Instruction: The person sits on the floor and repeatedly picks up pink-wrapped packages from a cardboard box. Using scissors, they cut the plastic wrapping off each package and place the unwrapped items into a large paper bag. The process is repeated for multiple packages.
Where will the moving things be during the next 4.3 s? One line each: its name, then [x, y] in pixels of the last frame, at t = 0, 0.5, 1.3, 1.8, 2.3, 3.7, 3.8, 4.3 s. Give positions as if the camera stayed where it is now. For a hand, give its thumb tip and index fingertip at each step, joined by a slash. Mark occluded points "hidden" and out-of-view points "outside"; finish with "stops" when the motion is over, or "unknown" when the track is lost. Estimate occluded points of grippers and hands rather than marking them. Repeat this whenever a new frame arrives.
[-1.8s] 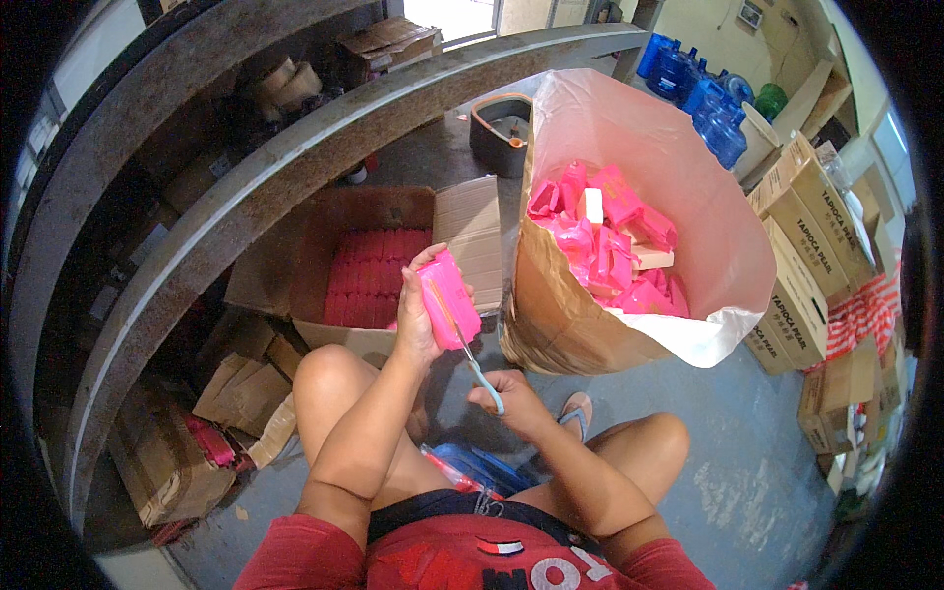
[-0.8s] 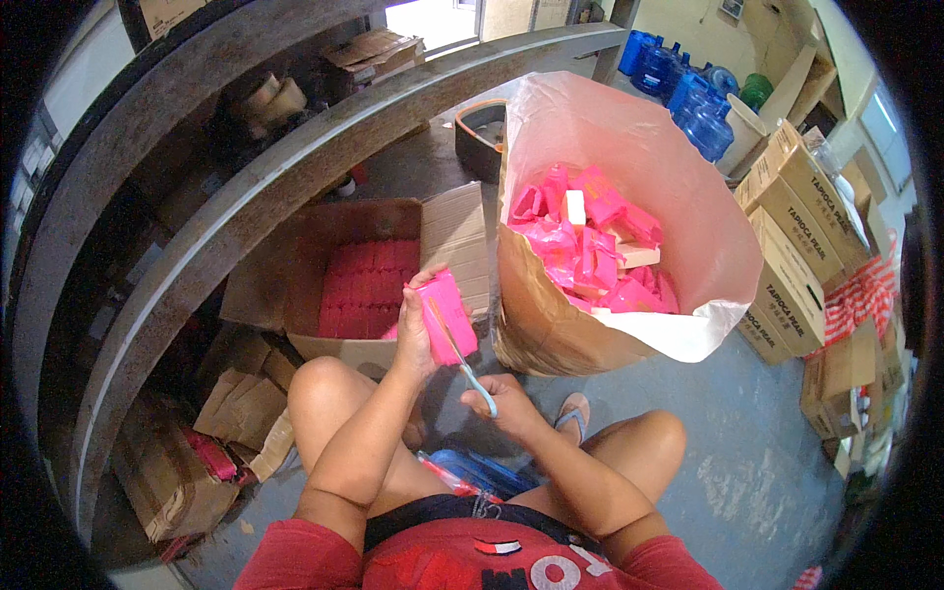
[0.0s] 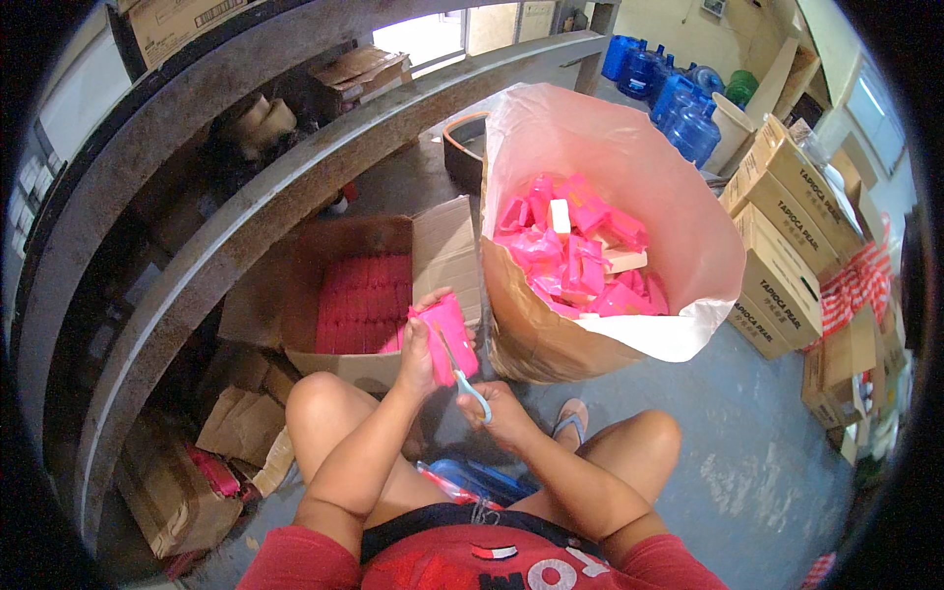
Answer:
light blue scissors: [463, 383] [465, 384] [470, 392] [469, 419] [491, 415] [506, 426] [500, 423] [495, 418]
pink-wrapped package: [447, 339] [450, 347] [436, 350] [551, 160] [597, 199] hidden hidden hidden
left hand: [411, 320]/[445, 292] [415, 330]/[450, 296] [392, 319]/[434, 298] [531, 101]/[556, 101] [606, 130]/[608, 142] [375, 436]/[386, 445] [375, 436]/[384, 445] [381, 441]/[386, 449]
right hand: [454, 393]/[468, 416] [457, 394]/[466, 416] [461, 410]/[485, 426] [469, 449]/[497, 438] [485, 448]/[509, 429] [502, 426]/[510, 410] [499, 428]/[508, 416] [493, 424]/[502, 413]

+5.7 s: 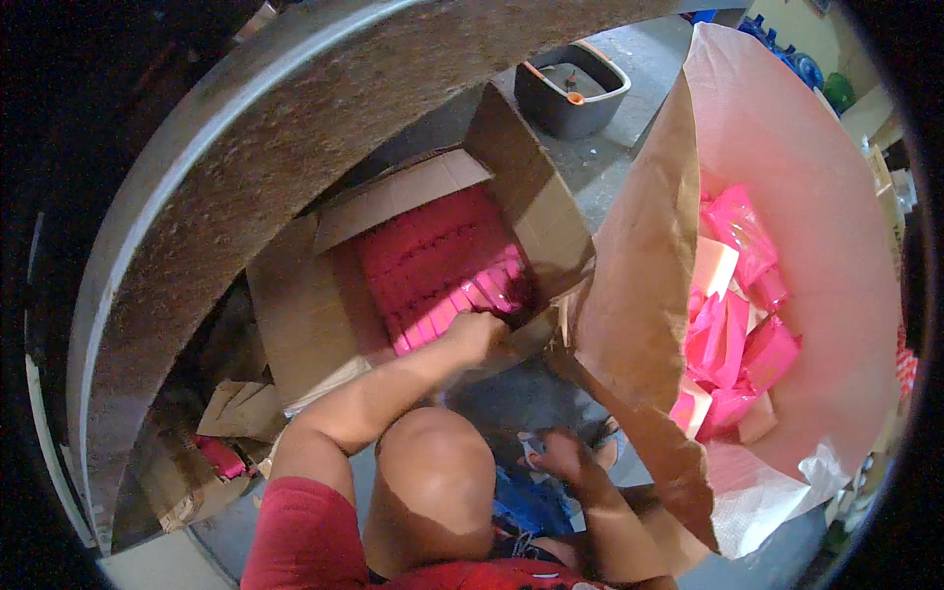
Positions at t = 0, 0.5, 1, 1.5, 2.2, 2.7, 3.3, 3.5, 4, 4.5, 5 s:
light blue scissors: [528, 444] [529, 462] [533, 460] [526, 420] [561, 504] [563, 491] [555, 441] [572, 444] [559, 450] [587, 456] [559, 464]
pink-wrapped package: hidden hidden hidden [457, 293] [515, 494] [489, 468] [508, 425] [494, 429] [524, 450] [492, 446] [512, 460]
left hand: [509, 345]/[492, 342] [482, 325]/[491, 315] [476, 340]/[475, 338] [439, 299]/[430, 289] [443, 471]/[460, 448] [416, 417]/[427, 417] [471, 389]/[470, 389] [473, 405]/[473, 400] [531, 424]/[535, 410] [508, 434]/[505, 425] [526, 448]/[525, 443]
right hand: [520, 460]/[530, 444] [531, 472]/[539, 465] [531, 469]/[538, 462] [513, 435]/[526, 409] [519, 522]/[564, 478] [520, 510]/[564, 462] [531, 462]/[560, 430] [541, 461]/[573, 422] [521, 458]/[554, 429] [571, 491]/[594, 455] [548, 502]/[579, 457]

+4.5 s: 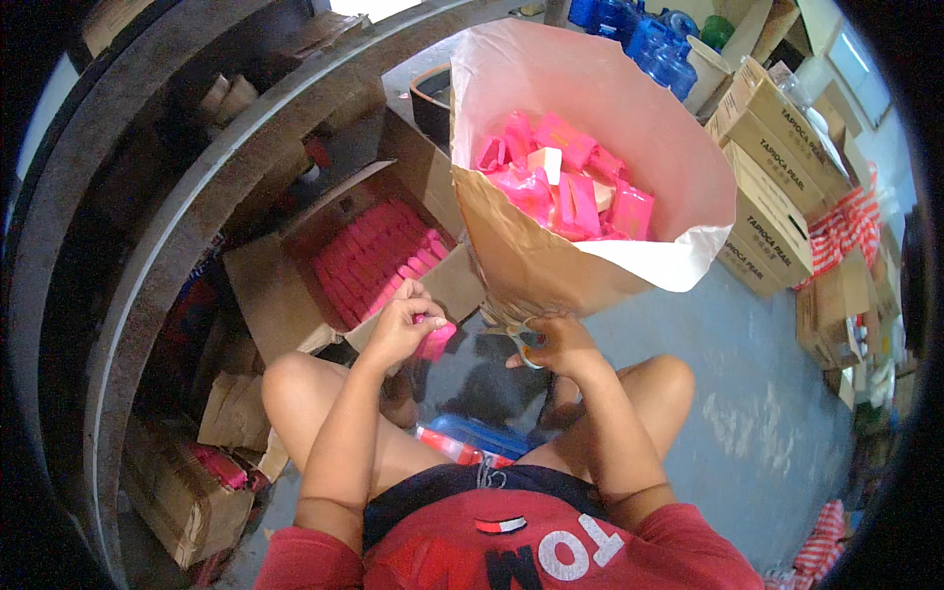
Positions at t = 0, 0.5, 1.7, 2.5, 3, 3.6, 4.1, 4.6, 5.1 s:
light blue scissors: [516, 333] [497, 350] [491, 390] [487, 404] [484, 408] [482, 411] [482, 416] stops
pink-wrapped package: [435, 339] [456, 353] [458, 408] [464, 416] [465, 421] stops
left hand: [443, 325]/[439, 319] [464, 340]/[461, 334] [470, 384]/[469, 379] [474, 394]/[472, 393] [477, 396]/[475, 396] stops
right hand: [514, 365]/[525, 336] [500, 383]/[515, 344] [505, 407]/[512, 393] [497, 423]/[509, 403] [498, 419]/[506, 403] [496, 421]/[503, 406] [487, 435]/[495, 411] stops

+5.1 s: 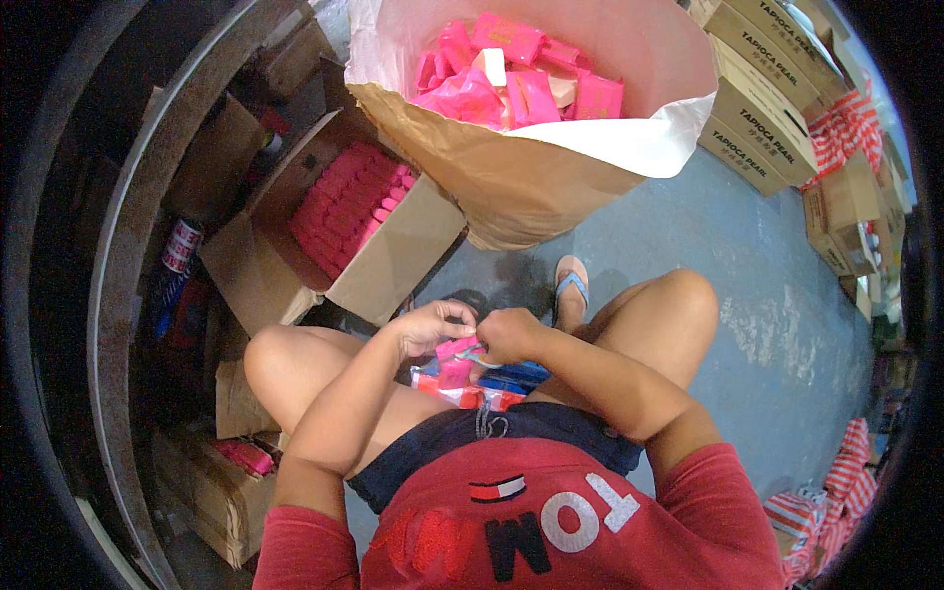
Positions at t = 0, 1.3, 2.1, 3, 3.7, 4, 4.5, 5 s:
light blue scissors: [472, 355] [448, 295] [452, 285] [424, 267] [426, 272] [428, 275] [420, 278] [417, 284]
pink-wrapped package: [456, 364] [423, 325] [428, 301] [315, 207] [341, 209] [349, 213] [370, 224] [364, 221]
left hand: [473, 330]/[468, 332] [376, 260]/[379, 261] [319, 65]/[318, 42] [255, 199]/[293, 169] [267, 205]/[324, 163] [274, 203]/[338, 167] [296, 201]/[370, 176] [288, 204]/[356, 174]
right hand: [481, 376]/[492, 350] [444, 326]/[441, 311] [436, 301]/[446, 280] [411, 304]/[432, 282] [420, 298]/[441, 305] [418, 300]/[445, 306] [413, 304]/[419, 311] [409, 307]/[423, 314]

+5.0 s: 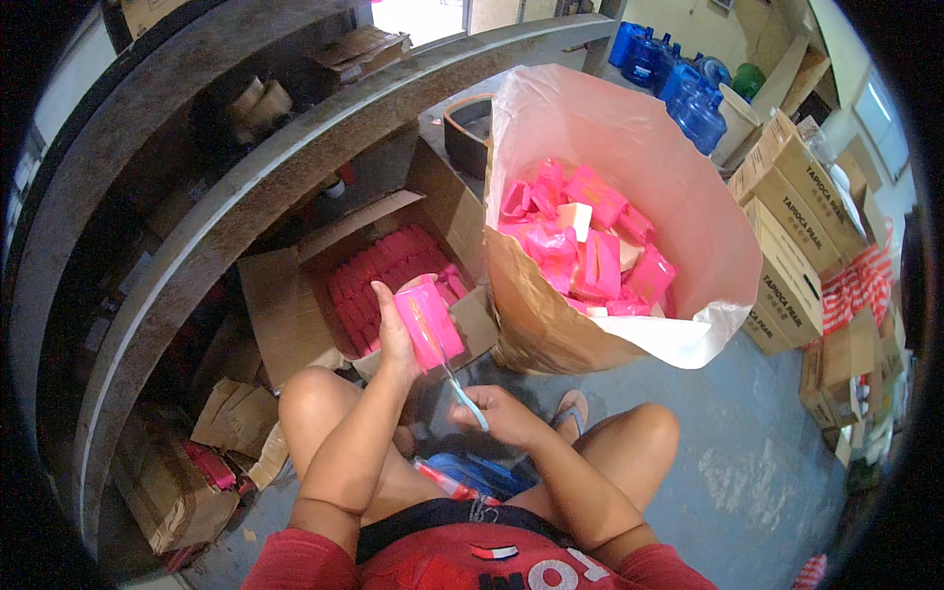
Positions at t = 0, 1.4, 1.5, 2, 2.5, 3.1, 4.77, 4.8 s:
pink-wrapped package: [429, 323] [435, 331] [436, 333] [440, 338] [445, 342] [445, 350] hidden hidden
left hand: [367, 282]/[433, 277] [376, 289]/[441, 280] [376, 290]/[442, 282] [383, 296]/[447, 286] [394, 306]/[453, 294] [401, 316]/[447, 299] [592, 165]/[559, 147] [592, 159]/[560, 141]
right hand: [448, 412]/[455, 420] [443, 409]/[451, 418] [443, 409]/[451, 419] [442, 406]/[453, 421] [446, 397]/[456, 417] [449, 399]/[461, 421] [466, 439]/[479, 402] [472, 432]/[480, 398]

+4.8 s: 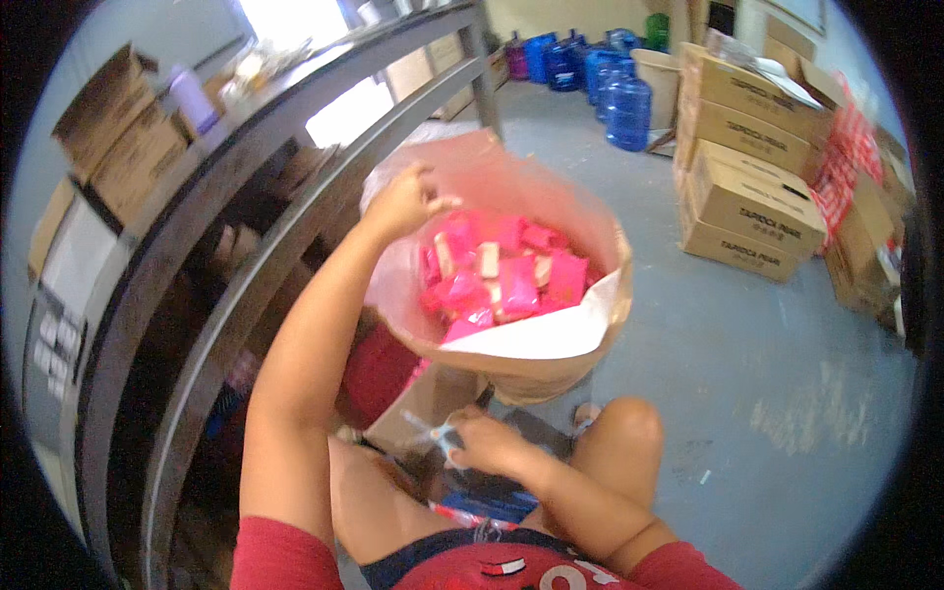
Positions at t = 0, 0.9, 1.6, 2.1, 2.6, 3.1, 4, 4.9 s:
light blue scissors: [440, 437] [491, 451] [490, 459] [487, 459] [461, 415] [454, 425] [492, 439] [492, 444]
pink-wrapped package: hidden hidden hidden hidden [348, 386] [424, 436] [472, 452] [473, 456]
left hand: [454, 207]/[430, 204] [388, 414]/[383, 411] [392, 425]/[386, 419] [389, 425]/[382, 417] [359, 391]/[346, 378] [404, 436]/[412, 402] [433, 423]/[427, 428] [414, 389]/[418, 396]
right hand: [446, 461]/[452, 432] [488, 458]/[499, 451] [491, 465]/[503, 460] [488, 464]/[498, 458] [446, 431]/[459, 415] [434, 441]/[440, 420] [481, 453]/[487, 438] [481, 455]/[486, 440]

